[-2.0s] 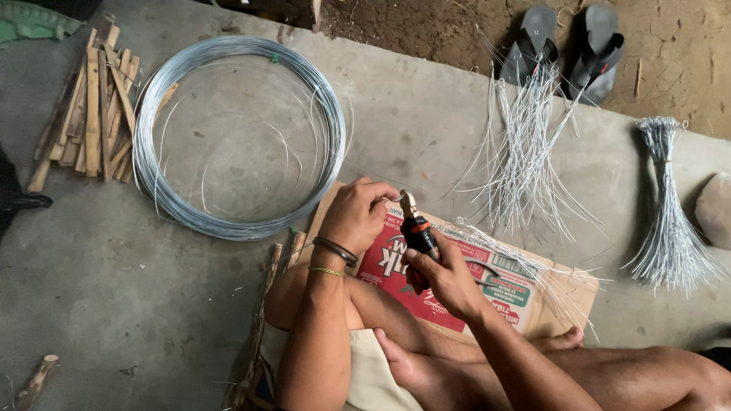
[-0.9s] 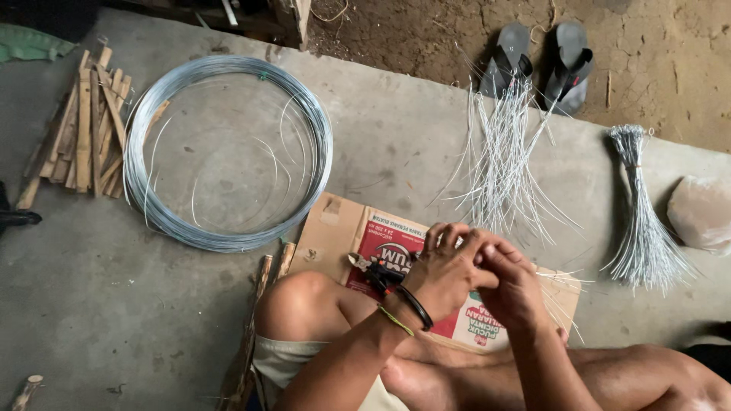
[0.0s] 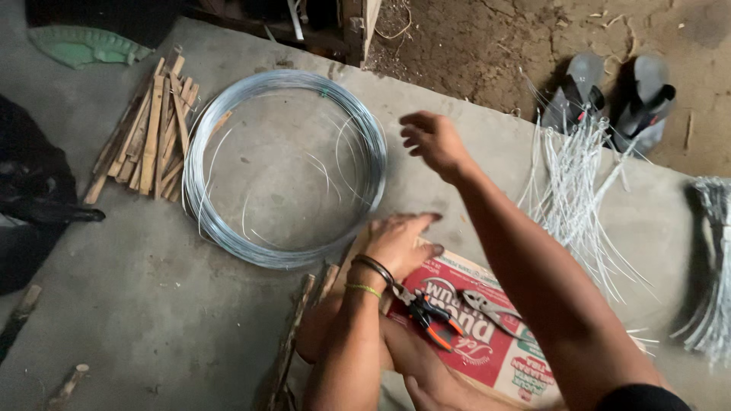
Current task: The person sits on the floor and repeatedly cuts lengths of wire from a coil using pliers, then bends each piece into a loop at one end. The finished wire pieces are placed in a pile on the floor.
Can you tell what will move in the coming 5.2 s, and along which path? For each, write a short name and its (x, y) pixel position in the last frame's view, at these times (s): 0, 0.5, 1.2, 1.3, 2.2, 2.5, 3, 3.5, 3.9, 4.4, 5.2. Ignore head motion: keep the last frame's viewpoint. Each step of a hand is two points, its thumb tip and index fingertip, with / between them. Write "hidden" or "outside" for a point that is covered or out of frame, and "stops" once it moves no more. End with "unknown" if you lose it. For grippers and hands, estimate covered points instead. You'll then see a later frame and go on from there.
thin silver wire strand: hidden (382, 123) (433, 154) (457, 225) (425, 246) (428, 246) (539, 319) (592, 316) (580, 315) (452, 266) (551, 298)
left hand: (439, 251)/(439, 218) (442, 256)/(433, 236) (441, 201)/(441, 180) (425, 187)/(414, 168) (371, 172)/(387, 176) (368, 171)/(384, 166) (561, 343)/(565, 365) (483, 258)/(488, 257) (518, 268)/(511, 263) (421, 203)/(413, 191) (520, 290)/(514, 269)
right hand: (408, 131)/(402, 122) (376, 108)/(385, 114) (503, 241)/(493, 224) (508, 237)/(490, 236) (484, 329)/(481, 324) (500, 354)/(493, 342) (565, 341)/(558, 319) (604, 324)/(605, 311) (606, 326)/(609, 322) (468, 292)/(468, 282) (586, 310)/(606, 310)

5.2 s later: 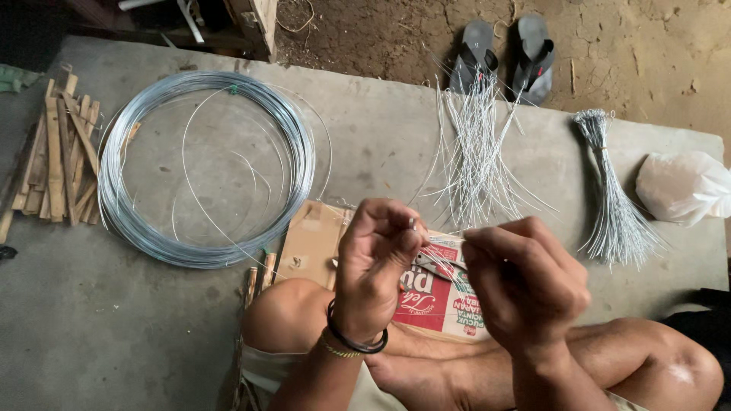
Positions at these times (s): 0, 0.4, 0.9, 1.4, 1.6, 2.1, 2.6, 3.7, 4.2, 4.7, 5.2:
thin silver wire strand: (440, 233) (447, 236) (441, 236) (421, 211) (421, 217) (441, 217) (435, 224) (430, 233) (442, 225) (442, 231) (436, 228)
left hand: (413, 231)/(407, 215) (438, 246)/(428, 220) (437, 248)/(430, 238) (416, 218)/(402, 218) (411, 217)/(400, 220) (430, 230)/(430, 208) (423, 223)/(415, 217) (436, 240)/(431, 230) (440, 226)/(435, 226) (437, 241)/(436, 234) (436, 233)/(425, 227)
right hand: (471, 238)/(482, 232) (464, 241)/(464, 231) (455, 245)/(454, 232) (425, 236)/(427, 221) (422, 228)/(430, 223) (453, 221)/(454, 223) (434, 228)/(438, 234) (451, 237)/(452, 243) (449, 230)/(455, 229) (458, 233)/(462, 240) (444, 233)/(447, 237)

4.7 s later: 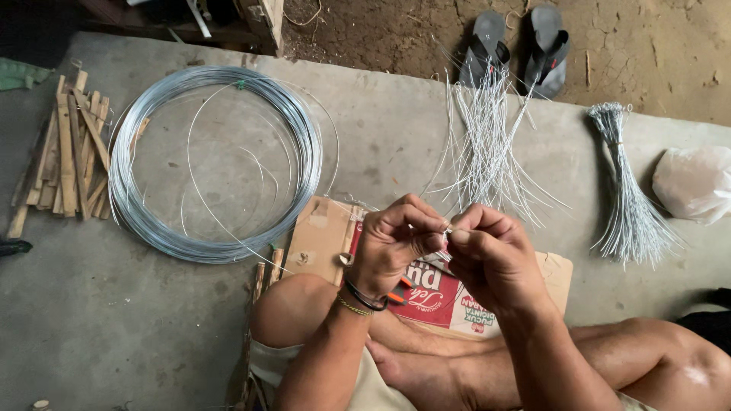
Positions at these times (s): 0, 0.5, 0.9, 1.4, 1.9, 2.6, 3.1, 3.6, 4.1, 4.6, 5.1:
gray metal pliers: (436, 259) (436, 259) (436, 259) (436, 259) (436, 259) (436, 259) (436, 259) (436, 259) (428, 257) (459, 245) (443, 238)
thin silver wire strand: (447, 231) (440, 227) (443, 224) (438, 235) (443, 224) (437, 233) (429, 226) (396, 204) (400, 202) (421, 214) (429, 221)
left hand: (441, 241)/(440, 233) (439, 232)/(429, 227) (446, 227)/(442, 216) (443, 243)/(432, 236) (440, 235)/(436, 224) (436, 239)/(427, 235) (419, 226)/(418, 217) (386, 205)/(385, 201) (391, 205)/(384, 197) (410, 214)/(404, 204) (415, 220)/(409, 207)
right hand: (462, 232)/(466, 239) (448, 232)/(452, 236) (447, 232)/(451, 234) (454, 244)/(456, 245) (457, 230)/(457, 232) (448, 240)/(452, 247) (446, 231)/(448, 226) (427, 238)/(432, 228) (435, 268)/(431, 251) (478, 229)/(456, 225) (433, 241)/(435, 220)

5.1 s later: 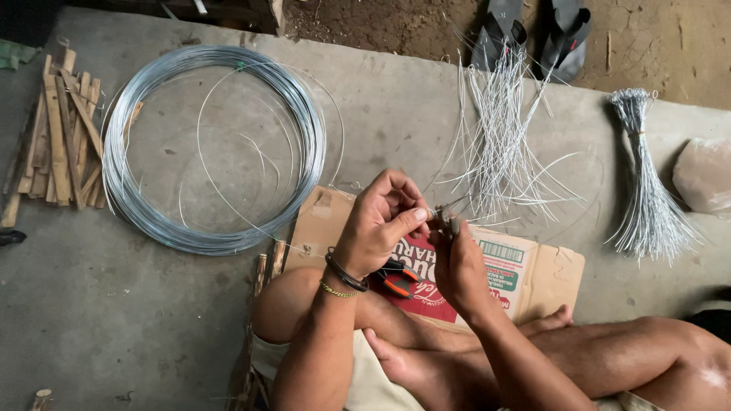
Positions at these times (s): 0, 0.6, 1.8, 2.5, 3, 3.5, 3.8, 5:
gray metal pliers: (450, 233) (444, 227) (448, 230) (456, 230) (444, 221) (429, 212) (428, 210) (442, 224)
thin silver wire strand: (435, 212) (437, 215) (441, 217) (447, 224) (448, 227) (410, 202) (415, 205) (433, 219)
left hand: (421, 212)/(415, 198) (427, 216)/(419, 201) (429, 222)/(426, 203) (436, 228)/(438, 223) (434, 233)/(436, 227) (402, 198)/(397, 185) (408, 200)/(393, 176) (422, 221)/(415, 197)
right hand: (438, 233)/(441, 211) (433, 227)/(436, 216) (441, 241)/(445, 230) (440, 227)/(455, 208) (444, 232)/(446, 210) (421, 222)/(426, 206) (422, 219)/(427, 203) (436, 234)/(435, 220)

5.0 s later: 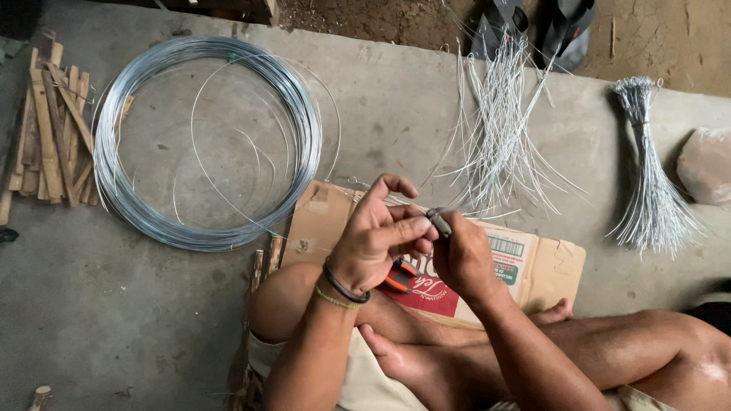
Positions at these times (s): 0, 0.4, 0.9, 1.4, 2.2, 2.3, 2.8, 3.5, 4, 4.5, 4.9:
gray metal pliers: (441, 225) (453, 234) (453, 234) (447, 228) (458, 228) (456, 229) (453, 227) (451, 222) (446, 221) (447, 248) (459, 274)
thin silver wire strand: (432, 215) (450, 228) (445, 224) (438, 207) (443, 213) (444, 214) (442, 217) (439, 210) (434, 203) (436, 209) (437, 214)
left hand: (420, 219)/(414, 193) (440, 235)/(424, 208) (441, 232)/(422, 207) (429, 215)/(431, 199) (435, 216)/(419, 191) (433, 218)/(417, 195) (433, 222)/(423, 200) (435, 216)/(413, 193) (429, 209)/(425, 192) (431, 210)/(426, 188) (431, 219)/(423, 191)
right hand: (436, 229)/(434, 215) (432, 232)/(445, 210) (438, 238)/(444, 227) (443, 243)/(456, 240) (444, 243)/(450, 233) (445, 242)/(453, 231) (449, 233)/(446, 213) (442, 238)/(448, 229) (444, 240)/(455, 235) (450, 267)/(455, 251) (465, 288)/(474, 268)

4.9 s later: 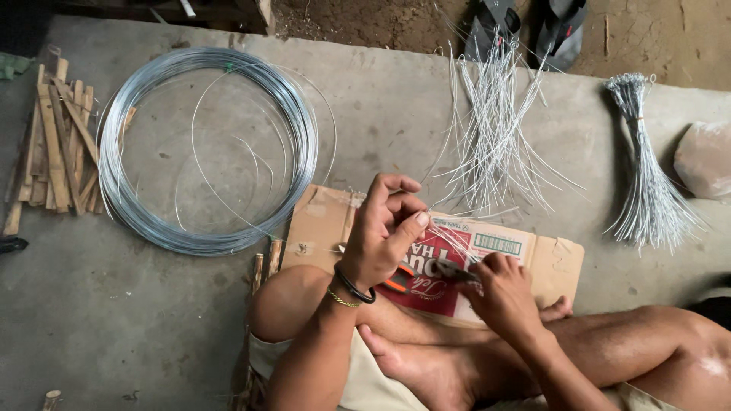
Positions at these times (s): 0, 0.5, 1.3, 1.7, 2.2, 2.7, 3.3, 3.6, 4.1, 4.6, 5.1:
orange and black wire cutters: (389, 274) (389, 274) (389, 274) (389, 274) (389, 274) (389, 274) (389, 274) (393, 272) (392, 274) (446, 251) (446, 233)
gray metal pliers: (455, 272) (465, 283) stops
thin silver wire strand: (429, 212) (415, 224) (403, 227) (366, 222) (325, 226) (347, 239) (353, 236) (333, 238) (325, 240) (330, 238) (331, 237)
left hand: (424, 218)/(416, 190) (403, 238)/(402, 205) (386, 210)/(390, 211) (316, 195)/(320, 199) (174, 188)/(192, 197) (239, 165)/(219, 155) (419, 222)/(420, 213) (416, 212)/(419, 206) (408, 210)/(418, 203) (418, 211)/(429, 205) (422, 212)/(433, 204)
right hand: (464, 288)/(472, 267) (436, 246)/(428, 216) (417, 242)/(405, 230) (405, 243)/(396, 227) (432, 265)/(425, 245) (456, 241)/(442, 228) (441, 231)/(438, 204) (407, 301)/(403, 268) (409, 295)/(410, 275) (430, 271)/(426, 260) (431, 250)/(431, 241)

